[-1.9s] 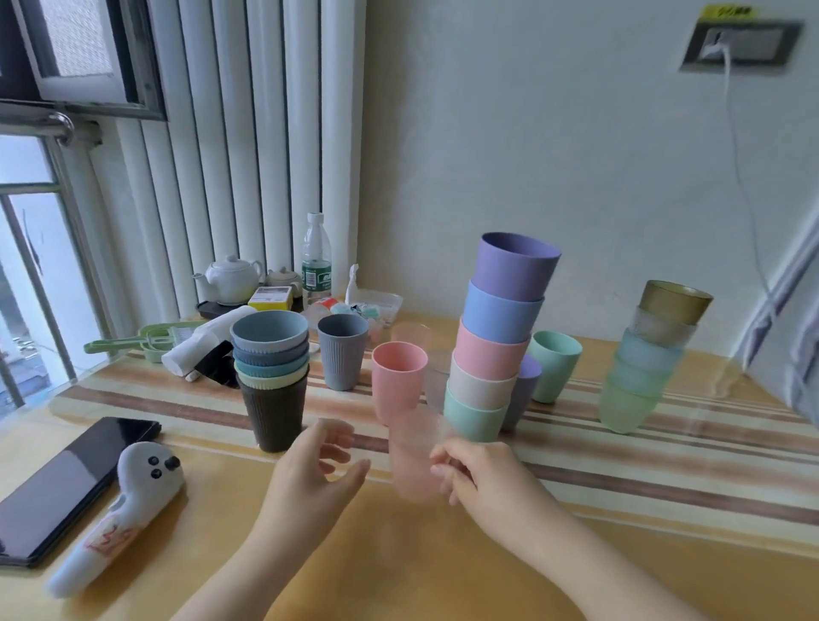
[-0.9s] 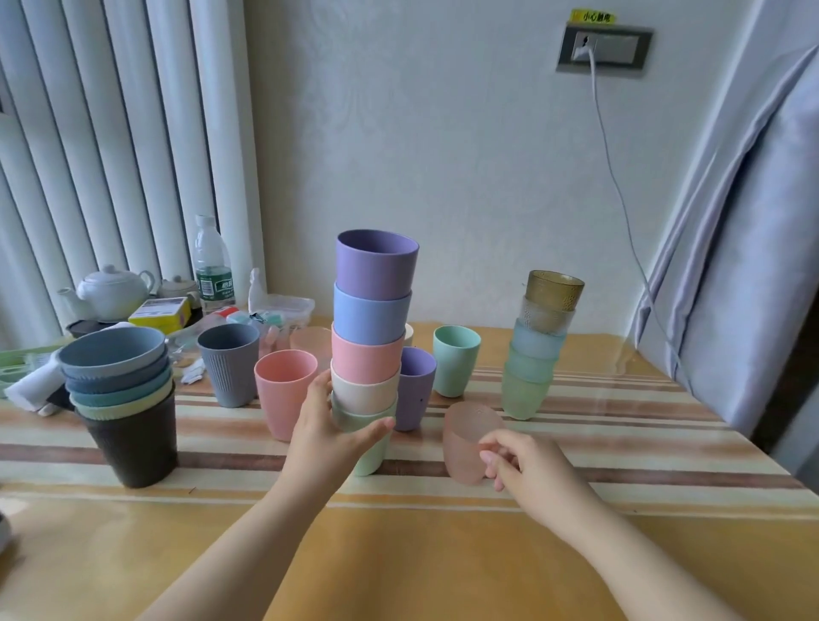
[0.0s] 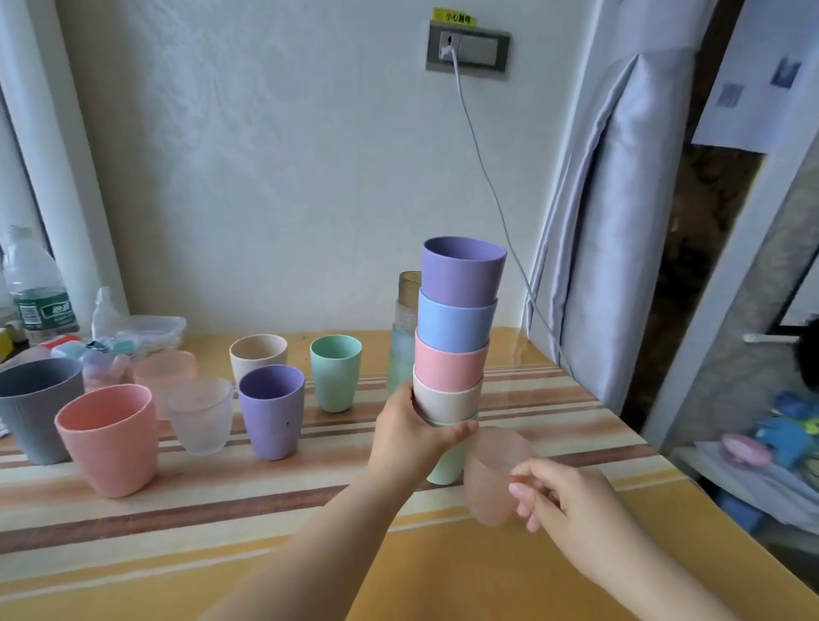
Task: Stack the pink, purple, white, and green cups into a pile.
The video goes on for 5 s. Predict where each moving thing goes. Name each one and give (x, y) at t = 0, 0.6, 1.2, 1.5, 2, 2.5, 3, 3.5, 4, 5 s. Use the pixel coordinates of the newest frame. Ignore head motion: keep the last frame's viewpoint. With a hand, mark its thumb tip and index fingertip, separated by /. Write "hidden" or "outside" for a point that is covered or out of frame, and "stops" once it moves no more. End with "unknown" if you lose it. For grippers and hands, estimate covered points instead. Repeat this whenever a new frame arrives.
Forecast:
stack of five pastel cups: (452, 359) (507, 359) stops
pink glass cup: (496, 475) (529, 486) (477, 494) (325, 488) (191, 496) (162, 496) (138, 502) (85, 493) (91, 495) (149, 536)
clear frosted glass cup: (201, 416) (201, 416) (201, 416) (201, 416) (201, 416) (201, 416) (201, 416) (205, 413) (209, 410) (191, 475)
purple plastic cup: (273, 410) (273, 410) (273, 410) (273, 410) (273, 410) (263, 409) (219, 371) (88, 383) (95, 387) (95, 387)
left hand: (477, 427)/(441, 395) (526, 423)/(488, 391) (450, 439)/(411, 396) (254, 485)/(252, 452) (212, 549)/(181, 454) (189, 531)/(160, 463) (171, 531)/(132, 466) (100, 528)/(72, 458) (115, 527)/(82, 466) (172, 564)/(161, 486)
right hand: (514, 485)/(507, 490) (543, 500)/(541, 506) (494, 511)/(486, 519) (342, 504)/(330, 510) (206, 516)/(181, 508) (248, 431)/(271, 413) (184, 389)/(246, 324) (50, 409)/(120, 343) (175, 392)/(186, 366) (159, 507)/(157, 503)

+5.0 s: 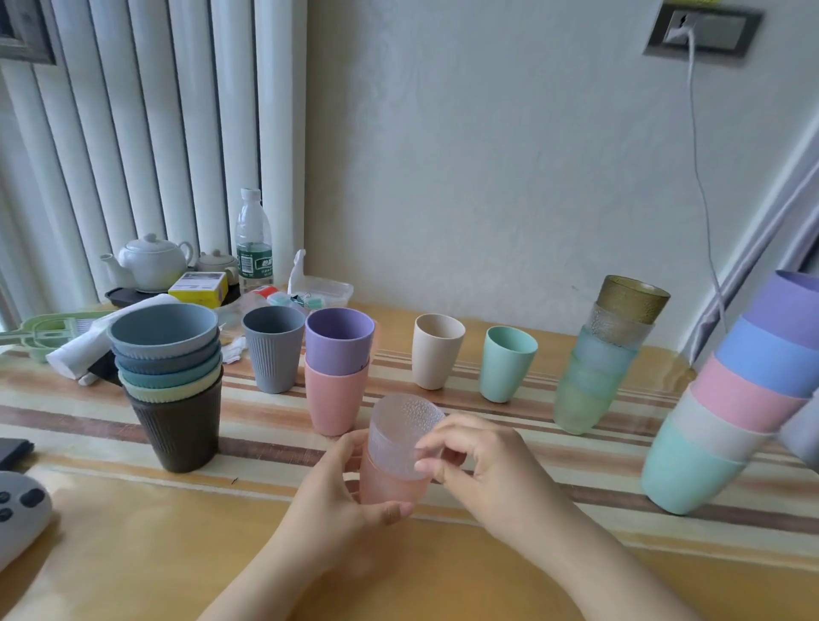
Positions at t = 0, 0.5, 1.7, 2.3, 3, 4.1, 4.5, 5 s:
pink glass cup: (392, 483) (396, 476) (394, 478) (393, 480) (389, 469) (484, 421) (504, 405) (504, 407)
clear frosted glass cup: (403, 435) (406, 429) (400, 431) (400, 430) (396, 421) (501, 380) (522, 366) (521, 368)
mint green plastic cup: (507, 364) (507, 364) (489, 363) (440, 312) (449, 314) (608, 398) (607, 404) (520, 389)
white plastic cup: (436, 351) (436, 351) (436, 351) (436, 351) (432, 358) (585, 460) (588, 459) (502, 449)
left hand: (418, 515)/(393, 440) (418, 507)/(390, 435) (416, 510)/(386, 427) (421, 500)/(392, 413) (414, 494)/(383, 417) (504, 433)/(477, 382) (524, 412)/(495, 372) (373, 439)/(354, 410)
right hand: (416, 462)/(410, 457) (495, 363)/(500, 327) (512, 363)/(503, 365) (449, 318)/(444, 315) (436, 340)/(460, 317) (591, 443)/(625, 418) (587, 448)/(627, 427) (501, 437)/(533, 413)

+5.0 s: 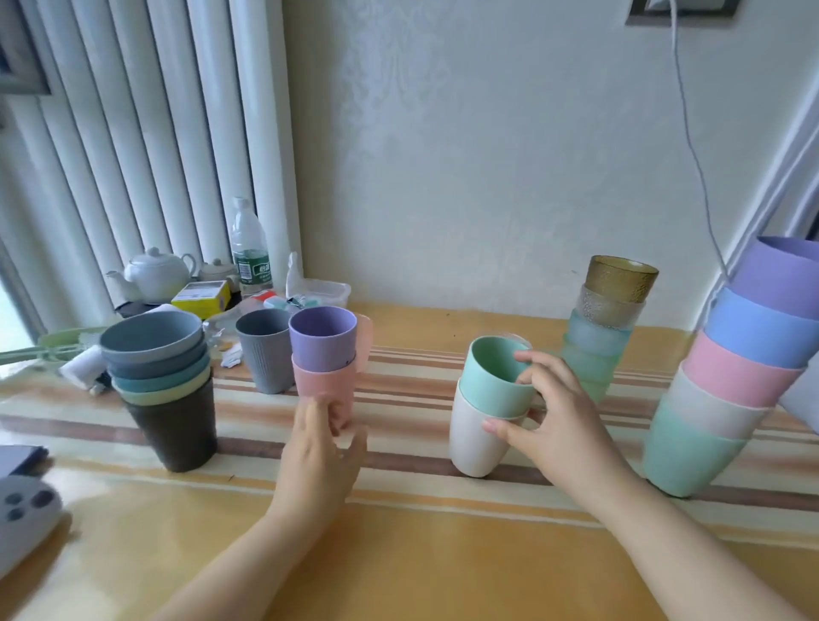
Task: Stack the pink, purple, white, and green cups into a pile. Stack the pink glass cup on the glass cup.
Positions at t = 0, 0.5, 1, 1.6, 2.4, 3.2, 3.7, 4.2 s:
pink glass cup: (495, 395) (495, 397) (494, 399) (494, 399) (494, 399) (494, 399) (494, 399) (516, 394)
clear frosted glass cup: (501, 354) (495, 357) (495, 357) (495, 357) (495, 357) (495, 357) (495, 357) (524, 348)
purple plastic cup: (322, 338) (333, 337) (440, 370) (450, 378) (440, 388) (432, 368) (434, 325) (455, 325)
pink plastic cup: (325, 391) (335, 395) (435, 435) (435, 439) (425, 439) (425, 424) (431, 370) (449, 370)
mint green plastic cup: (499, 375) (501, 381) (576, 381) (629, 268) (478, 300) (450, 283) (439, 252) (462, 257)
white plastic cup: (481, 435) (482, 445) (545, 444) (563, 333) (452, 348) (439, 330) (436, 294) (458, 296)
left hand: (359, 432)/(339, 404) (362, 386)/(329, 351) (462, 433)/(429, 375) (462, 445)/(432, 373) (452, 445)/(426, 373) (449, 424)/(419, 361) (450, 367)/(420, 318) (465, 366)/(441, 322)
right hand: (482, 423)/(511, 398) (493, 429)/(523, 409) (556, 425)/(589, 402) (595, 317)/(639, 261) (468, 343)/(482, 300) (434, 325)/(485, 248) (495, 387)/(546, 323) (494, 389)/(526, 358)

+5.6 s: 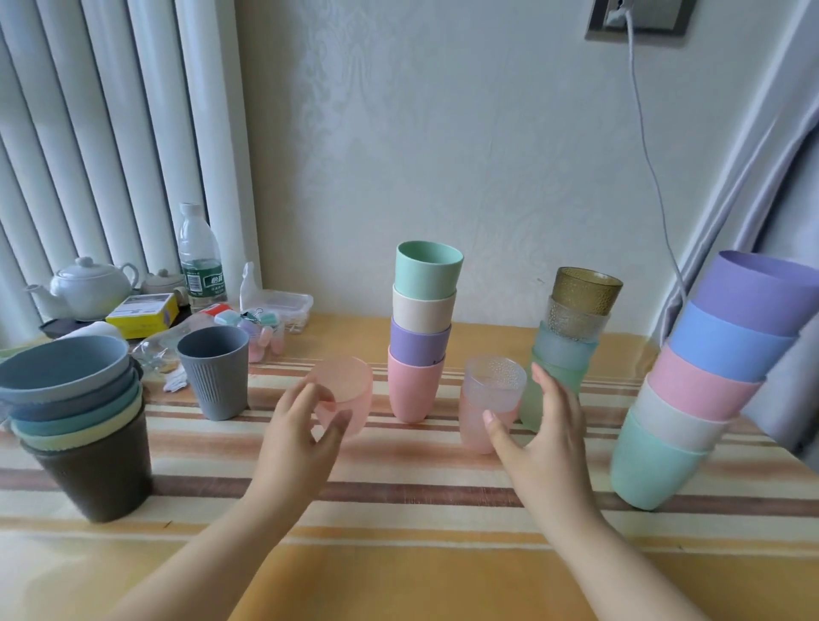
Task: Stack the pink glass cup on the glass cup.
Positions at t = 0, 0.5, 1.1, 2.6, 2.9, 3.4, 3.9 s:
pink glass cup: (342, 396) (490, 343) (500, 359) stops
gray ribbed cup: (216, 371) (216, 371) (216, 371) (35, 338) (124, 339) (342, 303) (341, 302)
stack of dark ribbed cups: (81, 426) (81, 426) (81, 426) (72, 440) (142, 422) (341, 365) (341, 365)
left hand: (344, 413)/(335, 405) (495, 363)/(477, 336) (328, 413)/(321, 395) (117, 450)/(52, 379) (180, 427)/(135, 371) (369, 378)/(331, 330) (366, 375)/(324, 326)
right hand: (487, 416)/(530, 363) (492, 375)/(504, 356) (498, 376)/(514, 347) (42, 337)/(35, 339) (121, 360)/(106, 321) (514, 380)/(512, 353) (494, 400)/(525, 332)

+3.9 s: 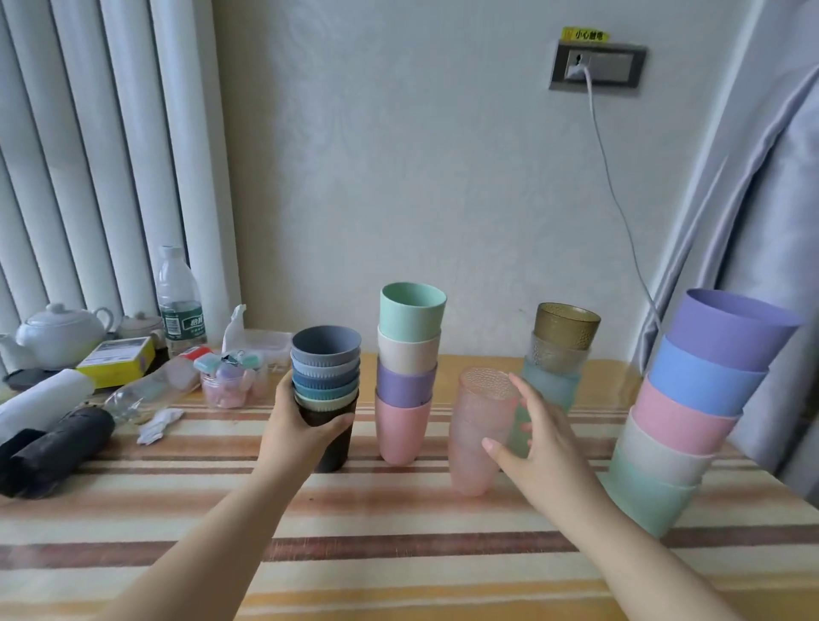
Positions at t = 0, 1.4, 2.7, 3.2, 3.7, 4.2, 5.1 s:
pink glass cup: (475, 469) (483, 459) (474, 468) (438, 498) (416, 512) (410, 514) (543, 305)
clear frosted glass cup: (481, 429) (486, 428) (478, 441) (443, 474) (421, 483) (414, 485) (570, 247)
pink glass cup: (489, 392) (490, 393) (483, 395) (450, 435) (427, 440) (420, 440) (594, 191)
stack of green, blue and amber glass cups: (554, 368) (554, 368) (554, 368) (547, 380) (488, 383) (491, 391) (490, 399)
left hand: (352, 419)/(308, 370) (508, 476)/(479, 442) (514, 478)/(469, 432) (471, 524)/(433, 458) (451, 537)/(413, 466) (452, 542)/(410, 468) (505, 416)/(449, 357)
right hand: (483, 442)/(510, 370) (466, 437)/(500, 404) (511, 450)/(560, 403) (504, 419)/(556, 392) (444, 436)/(497, 397) (451, 453)/(525, 392) (533, 267)/(635, 154)

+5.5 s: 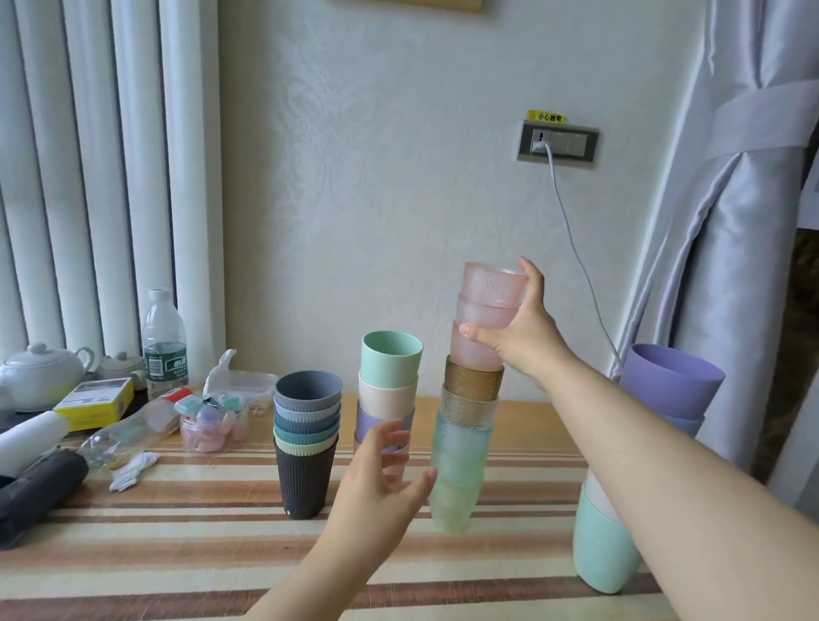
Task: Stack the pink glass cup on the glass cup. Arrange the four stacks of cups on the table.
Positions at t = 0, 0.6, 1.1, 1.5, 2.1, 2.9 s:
stack of five pastel cups: (627, 471) (627, 471) (627, 471) (627, 471) (560, 410) (542, 418)
left hand: (437, 471)/(417, 432) (445, 453)/(423, 410) (472, 479)/(452, 433) (496, 546)/(477, 497) (420, 556)/(410, 508) (405, 566)/(394, 519)
right hand: (463, 322)/(521, 257) (455, 332)/(524, 269) (619, 293)/(696, 219) (610, 547)/(681, 456) (522, 477)/(562, 427) (503, 487)/(531, 451)

